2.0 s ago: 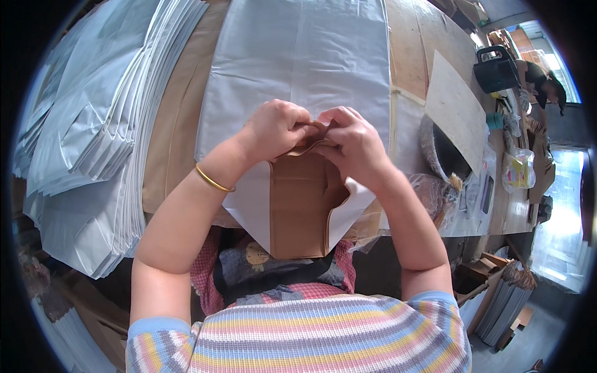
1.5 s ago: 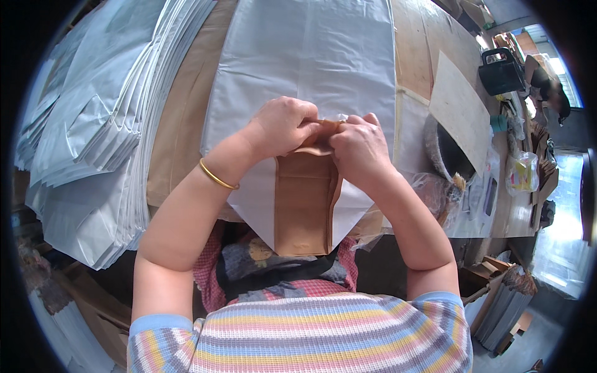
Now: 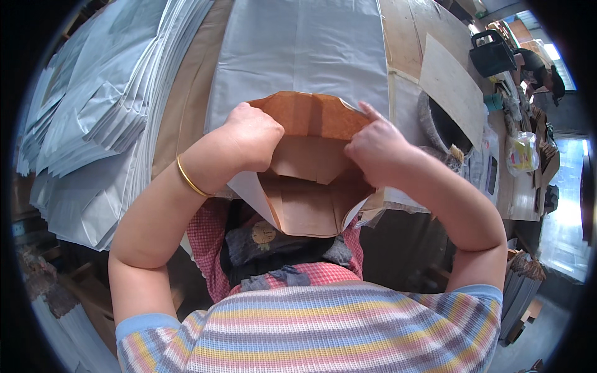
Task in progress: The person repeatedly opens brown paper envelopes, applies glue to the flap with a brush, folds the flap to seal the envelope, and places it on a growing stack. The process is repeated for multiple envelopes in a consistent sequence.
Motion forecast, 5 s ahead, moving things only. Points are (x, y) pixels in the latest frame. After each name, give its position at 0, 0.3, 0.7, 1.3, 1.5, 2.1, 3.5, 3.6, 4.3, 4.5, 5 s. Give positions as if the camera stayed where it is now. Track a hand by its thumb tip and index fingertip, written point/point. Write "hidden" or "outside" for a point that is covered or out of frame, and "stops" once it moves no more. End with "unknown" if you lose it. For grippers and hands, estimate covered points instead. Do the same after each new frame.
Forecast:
white paper bag with brown lining: (300, 98) (299, 93) (302, 92) (307, 83) (313, 80) (316, 78) (305, 88) (302, 89) (305, 96) (302, 96) (306, 86)
wooden-handled glue brush: (454, 160) (454, 160) (454, 160) (454, 160) (454, 160) (472, 138) (368, 150) (334, 143) (318, 143) (334, 146) (374, 97)
left hand: (253, 155)/(257, 149) (277, 194)/(277, 185) (244, 157)/(257, 127) (268, 148)/(262, 140) (271, 140)/(263, 135) (270, 167)/(260, 141) (258, 178)/(251, 167) (260, 178)/(252, 167) (273, 130)/(263, 127) (274, 129)/(264, 124) (277, 132)/(278, 133)
right hand: (370, 167)/(368, 162) (342, 184)/(335, 165) (361, 164)/(354, 137) (342, 147)/(340, 137) (404, 173)/(402, 157) (465, 137)/(468, 134) (379, 170)/(375, 148) (333, 162)/(325, 139) (307, 138)/(307, 143) (327, 141)/(330, 143) (396, 112)/(382, 97)

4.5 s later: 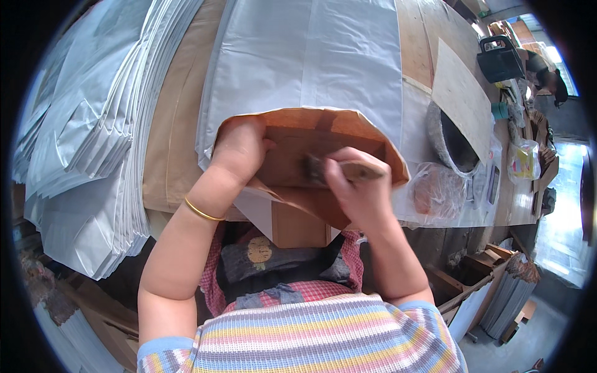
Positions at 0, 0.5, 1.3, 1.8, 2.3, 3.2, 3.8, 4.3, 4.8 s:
white paper bag with brown lining: (304, 104) (308, 94) (305, 92) (315, 89) (309, 87) (304, 95) stops
wooden-handled glue brush: (340, 171) (383, 111) (342, 109) (333, 107) (331, 115) (353, 166) (363, 167) (353, 108) (341, 117)
left hand: (272, 142)/(262, 137) (275, 147)/(277, 147) (274, 145)/(249, 110) (262, 191)/(266, 189) (270, 159)/(270, 157) (274, 145)/(262, 139) (274, 139)/(267, 131) (305, 153)/(308, 136) (271, 173)/(261, 136)
right hand: (332, 162)/(334, 164) (407, 128)/(392, 110) (375, 120)/(355, 104) (368, 116)/(348, 102) (370, 117)/(344, 103) (341, 164)/(341, 160) (358, 164)/(360, 165) (381, 123)/(363, 108) (375, 123)/(352, 110)

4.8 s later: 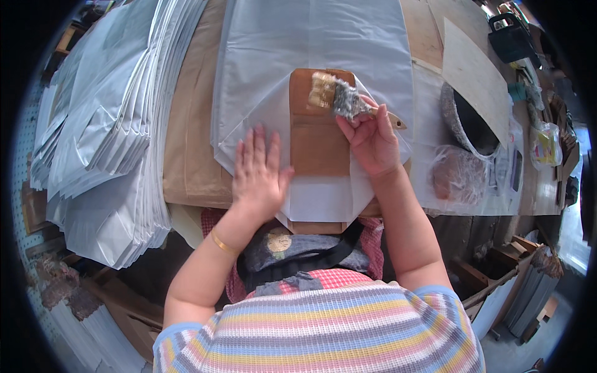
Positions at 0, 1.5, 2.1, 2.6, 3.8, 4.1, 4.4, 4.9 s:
white paper bag with brown lining: (313, 89) (315, 86) (314, 82) (315, 75) (321, 74) (320, 69) (316, 71) (316, 78)
wooden-handled glue brush: (351, 103) (327, 252) (412, 144) (346, 84) (472, 171) (474, 167) stops
left hand: (286, 163)/(273, 127) (281, 133)/(282, 115) (277, 137)/(282, 118) (279, 142)/(275, 121) (266, 139)/(265, 127) (250, 116)/(247, 110) (249, 124)/(243, 126) (257, 143)/(261, 131)
right hand: (385, 106)/(360, 94) (336, 253)/(326, 242) (397, 152)/(395, 147) (339, 86)/(339, 83) (468, 194)/(470, 178) (387, 134)/(387, 124) (385, 128)/(386, 129) (377, 151)/(367, 137)

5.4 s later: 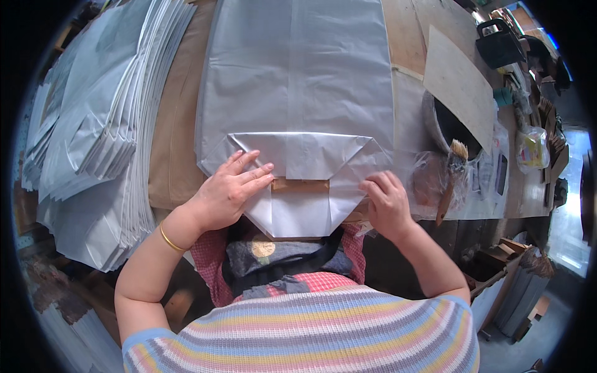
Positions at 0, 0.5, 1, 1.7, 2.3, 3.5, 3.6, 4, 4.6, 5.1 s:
white paper bag with brown lining: (298, 93) (298, 90) (300, 89) (299, 81) (299, 80) (81, 93) (85, 84) (99, 85) stops
white paper bag with brown lining: hidden hidden (295, 213) (295, 213) (295, 213) (295, 213) (295, 213) (295, 85) (292, 87) (292, 89)
left hand: (249, 192)/(268, 180) (248, 219)/(258, 199) (252, 174)/(246, 172) (270, 154)/(255, 148) (283, 188)/(276, 137) (69, 171)/(72, 150) (67, 166)/(70, 144) (257, 133)/(247, 106) (235, 150)/(242, 127) (276, 200)/(267, 142)
right hand: (366, 202)/(354, 180) (347, 217)/(352, 196) (348, 178)/(354, 174) (338, 152)/(347, 144) (312, 187)/(327, 144) (321, 160)/(315, 153) (325, 161)/(321, 152) (345, 133)/(352, 113) (352, 155)/(340, 137) (292, 198)/(288, 145)

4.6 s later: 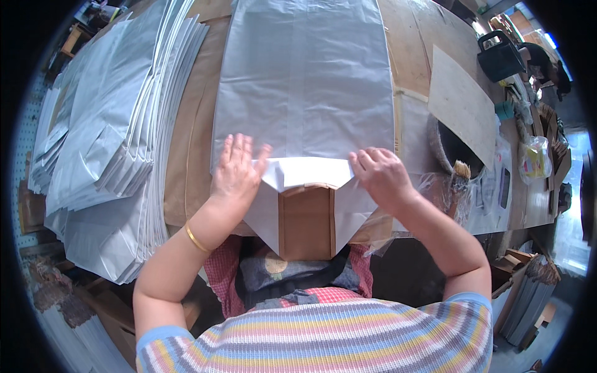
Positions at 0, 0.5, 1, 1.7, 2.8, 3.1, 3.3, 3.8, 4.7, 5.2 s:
white paper bag with brown lining: (304, 112) (304, 114) (307, 118) (312, 131) (307, 136) (306, 128) (306, 126) stops
left hand: (250, 172)/(257, 151) (288, 220)/(280, 165) (243, 166)/(251, 136) (273, 151)/(267, 135) (250, 139)/(265, 129) (262, 134)/(278, 123) (267, 135)/(278, 132) (269, 136)/(280, 133) (307, 153)/(305, 148) (319, 150)/(320, 148)
right hand: (361, 177)/(350, 161) (304, 219)/(301, 169) (355, 157)/(349, 144) (346, 154)/(346, 144) (281, 151)/(282, 153) (272, 173)/(275, 170) (339, 152)/(347, 136) (336, 152)/(342, 139) (347, 158)/(335, 151) (332, 163)/(329, 158)

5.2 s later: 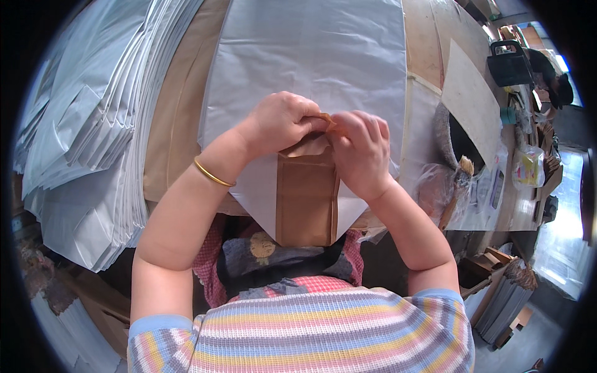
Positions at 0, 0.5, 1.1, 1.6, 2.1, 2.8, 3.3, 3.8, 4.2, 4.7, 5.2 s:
white paper bag with brown lining: (306, 95) (307, 98) (308, 103) (310, 99) (311, 91) (326, 75) (318, 77) (320, 82) (308, 92) (310, 94) (312, 89)
wooden-handled glue brush: (458, 188) (458, 188) (458, 188) (458, 188) (458, 188) (489, 193) (487, 163) (470, 170) (346, 156) (325, 156) (398, 149)
left hand: (323, 125)/(324, 123) (315, 117)/(314, 112) (293, 99)/(286, 98) (241, 167)/(250, 139) (254, 167)/(269, 152) (268, 176)/(265, 143) (260, 180)/(264, 146) (250, 186)/(253, 169) (262, 180)/(258, 170) (279, 134)/(270, 130) (275, 130)/(277, 131)
right hand: (336, 140)/(334, 135) (330, 155)/(328, 153) (328, 210)/(336, 163) (365, 171)/(357, 141) (357, 167)/(364, 162) (470, 198)/(474, 192) (478, 159)/(476, 157) (482, 177)/(477, 165) (346, 162)/(337, 146) (318, 149)/(319, 153) (411, 149)/(401, 141)

